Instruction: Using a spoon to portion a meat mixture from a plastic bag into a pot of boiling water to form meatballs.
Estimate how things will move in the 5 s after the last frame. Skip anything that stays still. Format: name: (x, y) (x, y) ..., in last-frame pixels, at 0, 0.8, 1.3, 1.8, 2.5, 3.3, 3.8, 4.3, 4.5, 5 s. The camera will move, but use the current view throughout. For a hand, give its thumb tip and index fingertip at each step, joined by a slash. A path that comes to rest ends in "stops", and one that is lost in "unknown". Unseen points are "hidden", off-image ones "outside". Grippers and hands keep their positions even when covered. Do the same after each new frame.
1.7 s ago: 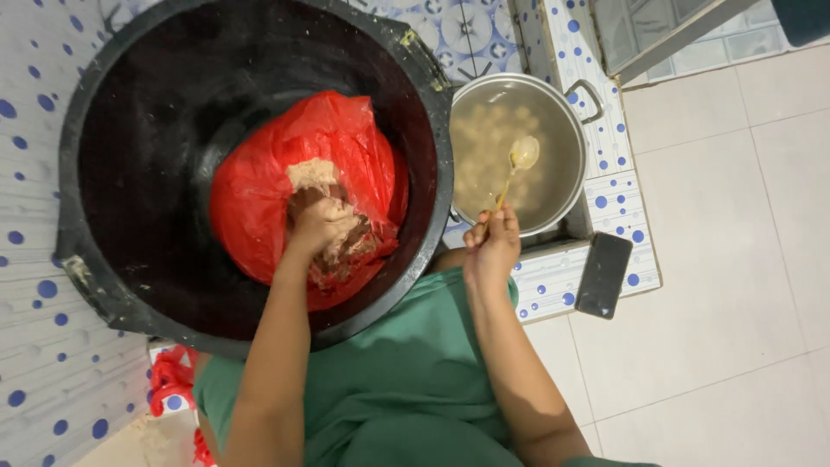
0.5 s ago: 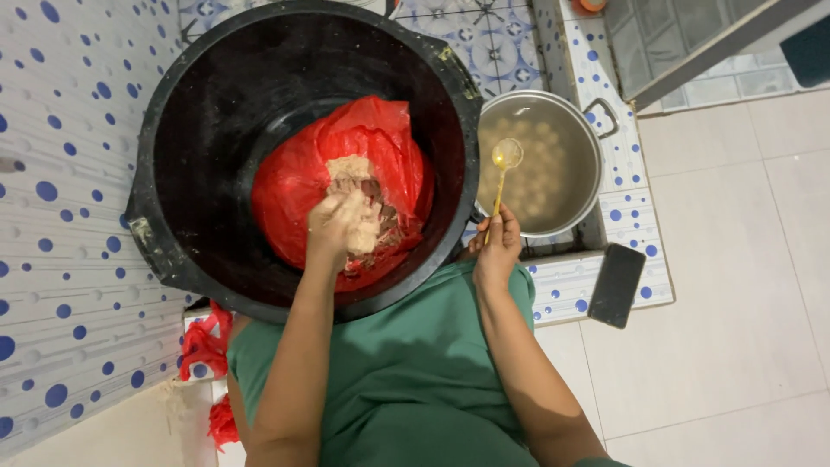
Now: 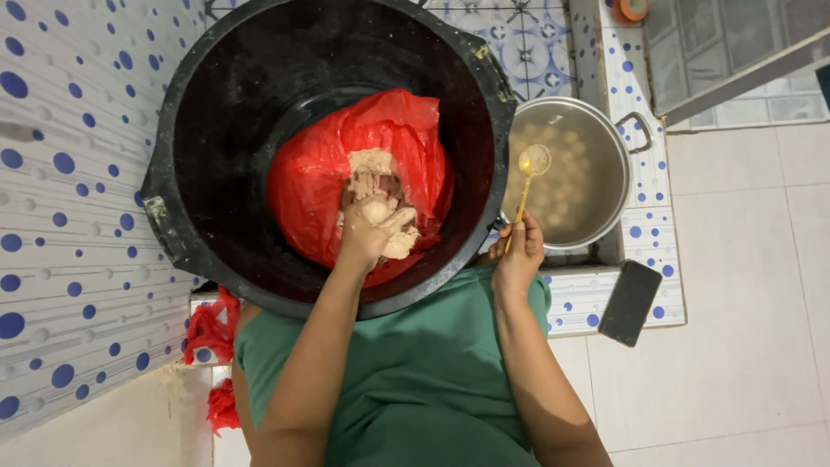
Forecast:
gold spoon: (528, 180) (526, 179) (527, 180) (499, 161) (398, 183) (432, 214) (575, 192) (571, 175) (505, 190) (495, 193)
handful of meat paste: (388, 226) (389, 224) (391, 221) (385, 215) (388, 214) (388, 217) (382, 218) (378, 219) (382, 217) (358, 225)
pale meatball: (375, 211) (377, 211) (380, 207) (383, 204) (384, 200) (411, 203) (566, 175) hidden hidden hidden
left hand: (413, 215)/(393, 210) (420, 215)/(405, 214) (415, 214)/(406, 187) (399, 197)/(397, 194) (415, 206)/(402, 197) (414, 205)/(407, 199) (397, 215)/(383, 201) (385, 229)/(379, 223) (394, 226)/(382, 214) (345, 202)/(350, 222)
right hand: (522, 224)/(521, 212) (520, 224)/(519, 209) (521, 225)/(520, 212) (515, 216)/(509, 201) (453, 227)/(437, 212) (479, 239)/(467, 233) (598, 221)/(593, 215) (583, 219)/(579, 208) (519, 236)/(516, 225) (511, 237)/(507, 222)

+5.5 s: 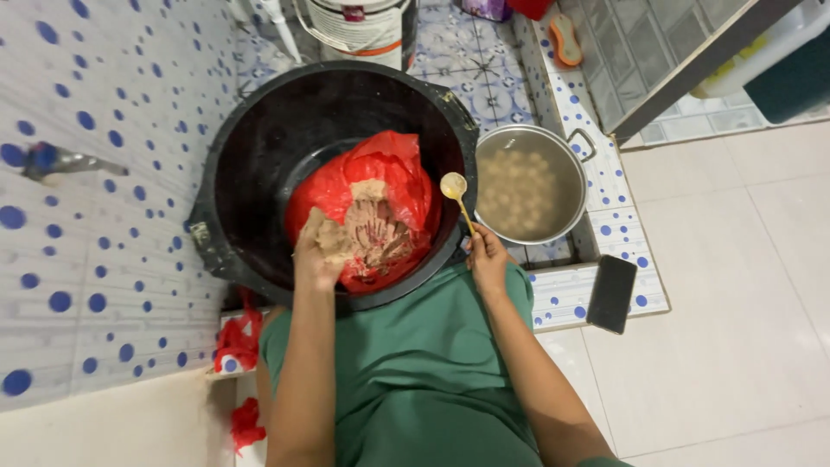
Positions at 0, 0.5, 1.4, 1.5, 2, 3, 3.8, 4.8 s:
gold spoon: (460, 202) (459, 208) (460, 206) (460, 205) (458, 202) (454, 193) (416, 182) (375, 183)
handful of meat paste: (328, 237) (344, 240) (360, 241) (367, 240) (366, 240) (356, 230) (351, 218) (370, 214)
pale meatball: hidden hidden hidden hidden (352, 218) (347, 214) (342, 206) (366, 202)
left hand: (319, 209)/(316, 239) (356, 213)/(338, 221) (367, 219)/(360, 222) (377, 211)/(368, 228) (390, 221)/(372, 214) (377, 217)/(366, 223) (364, 215)/(366, 207) (399, 202)/(390, 209)
right hand: (477, 233)/(472, 223) (475, 238)/(471, 229) (477, 235)/(471, 226) (477, 235)/(471, 226) (475, 232)/(469, 223) (472, 226)/(468, 216) (445, 216)/(437, 205) (420, 215)/(403, 203)

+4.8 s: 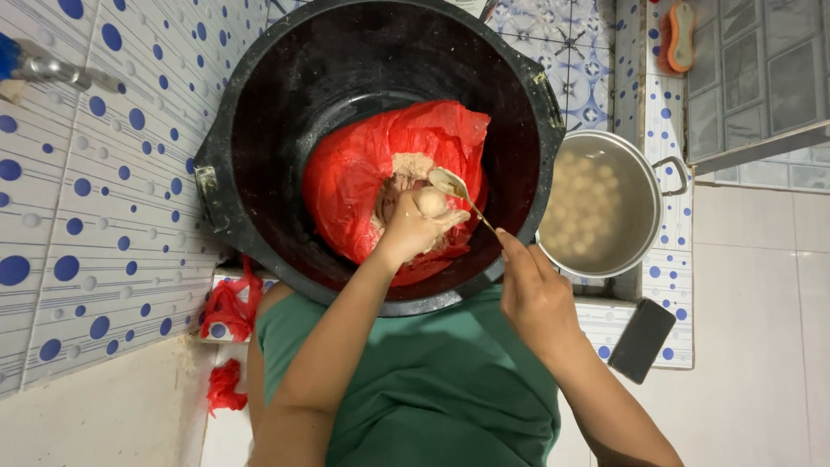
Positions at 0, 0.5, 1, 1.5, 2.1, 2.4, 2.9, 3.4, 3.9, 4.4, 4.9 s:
gold spoon: (464, 197) (466, 214) (582, 206) (639, 224) (673, 305) (688, 292) (564, 236) (552, 232) (548, 221) (551, 220) (557, 219)
handful of meat paste: (432, 218) (426, 217) (416, 208) (400, 220) (408, 222) (403, 215) (420, 233) (393, 238) (409, 248) stops
pale meatball: (431, 202) (445, 202) (570, 185) hidden hidden hidden hidden hidden hidden hidden hidden
left hand: (473, 214)/(458, 218) (452, 214)/(449, 211) (433, 197)/(425, 195) (421, 235)/(411, 216) (423, 238)/(417, 221) (412, 226)/(406, 213) (399, 184)/(420, 216) (403, 210)/(397, 207) (383, 195)/(411, 204) (443, 236)/(424, 227) (441, 231)/(429, 217)
right hand: (512, 254)/(498, 235) (499, 252)/(488, 241) (604, 245)/(596, 239) (646, 261)/(633, 256) (654, 330)/(646, 333) (660, 320)/(646, 320) (551, 280)/(536, 278) (545, 278)/(534, 276) (538, 268)/(526, 268) (544, 266)/(530, 266) (547, 266)/(531, 268)

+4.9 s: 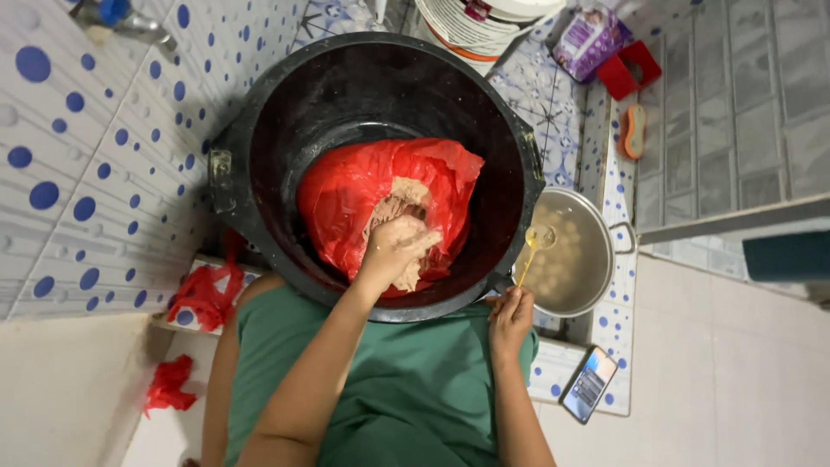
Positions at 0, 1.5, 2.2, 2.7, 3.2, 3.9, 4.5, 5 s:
gold spoon: (533, 252) (520, 233) (433, 230) (436, 257) (567, 257) (508, 238) (417, 272) (440, 259)
handful of meat paste: (407, 254) (407, 246) (411, 247) (399, 249) (397, 239) (397, 248) (403, 242) (376, 238)
pale meatball: hidden hidden (404, 233) (421, 245) (560, 241) hidden hidden hidden
left hand: (440, 242)/(430, 228) (426, 226)/(424, 227) (437, 235)/(424, 239) (416, 248)/(416, 242) (412, 242)/(406, 244) (416, 230)/(396, 230) (426, 228)/(423, 218) (392, 216)/(382, 216)
right hand: (520, 291)/(506, 292) (521, 279)/(507, 280) (467, 269)/(468, 262) (470, 285)/(464, 286) (578, 282)/(575, 284) (526, 276)/(520, 264) (438, 294)/(432, 289) (463, 284)/(456, 276)

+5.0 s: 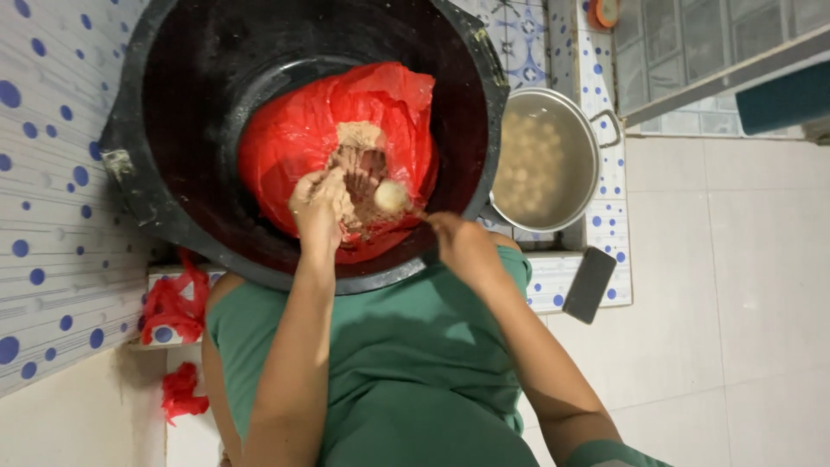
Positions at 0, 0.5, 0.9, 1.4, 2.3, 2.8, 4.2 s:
gold spoon: (406, 206) (429, 128) stops
handful of meat paste: (331, 200) (346, 196) (357, 207) (359, 204) (364, 211) stops
left hand: (341, 171)/(331, 173) (371, 163)/(343, 188) (377, 186)/(371, 183) (380, 186)/(369, 196) (368, 182)/(368, 193) (392, 211)/(386, 200) (397, 199)/(385, 195)
right hand: (438, 227)/(428, 220) (451, 162)/(444, 152) stops

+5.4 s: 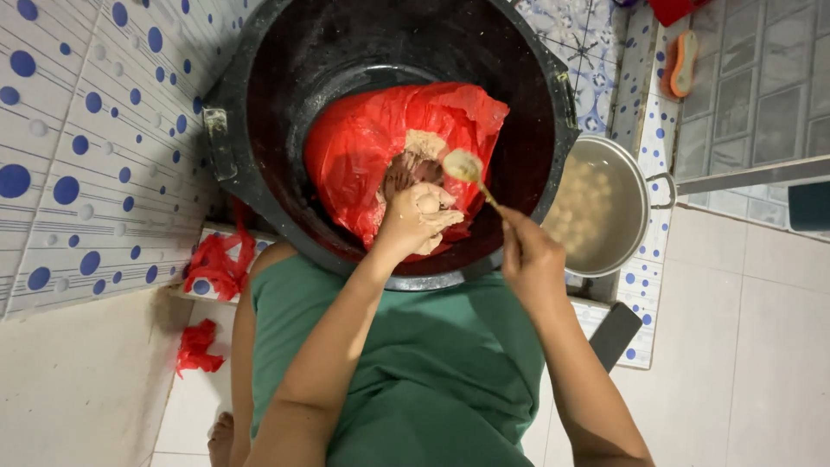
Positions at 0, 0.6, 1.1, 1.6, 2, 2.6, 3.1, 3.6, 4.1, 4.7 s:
gold spoon: (477, 183) (448, 204) (488, 217) (601, 216) (598, 188) (421, 275) (460, 298) (505, 236) (515, 215) (516, 216)
handful of meat paste: (429, 218) (424, 221) (407, 212) (405, 208) (405, 203) (389, 238) (441, 256) (381, 229) (417, 246) (399, 234)
pale meatball: (428, 202) (421, 200) (475, 201) (593, 207) hidden hidden hidden hidden hidden hidden
left hand: (453, 217)/(442, 193) (449, 209)/(440, 205) (422, 209)/(422, 207) (418, 206)/(416, 208) (417, 204)/(415, 206) (404, 218)/(388, 214) (470, 257)/(473, 249) (397, 202)/(381, 210) (415, 195)/(405, 243) (419, 225)/(405, 221)
right hand: (509, 224)/(499, 212) (484, 249)/(474, 234) (512, 254)/(504, 250) (609, 238)/(606, 235) (602, 226)/(598, 219) (452, 299)/(443, 298) (479, 313)/(463, 312) (517, 269)/(510, 261) (518, 252)/(516, 240) (519, 253)/(516, 240)

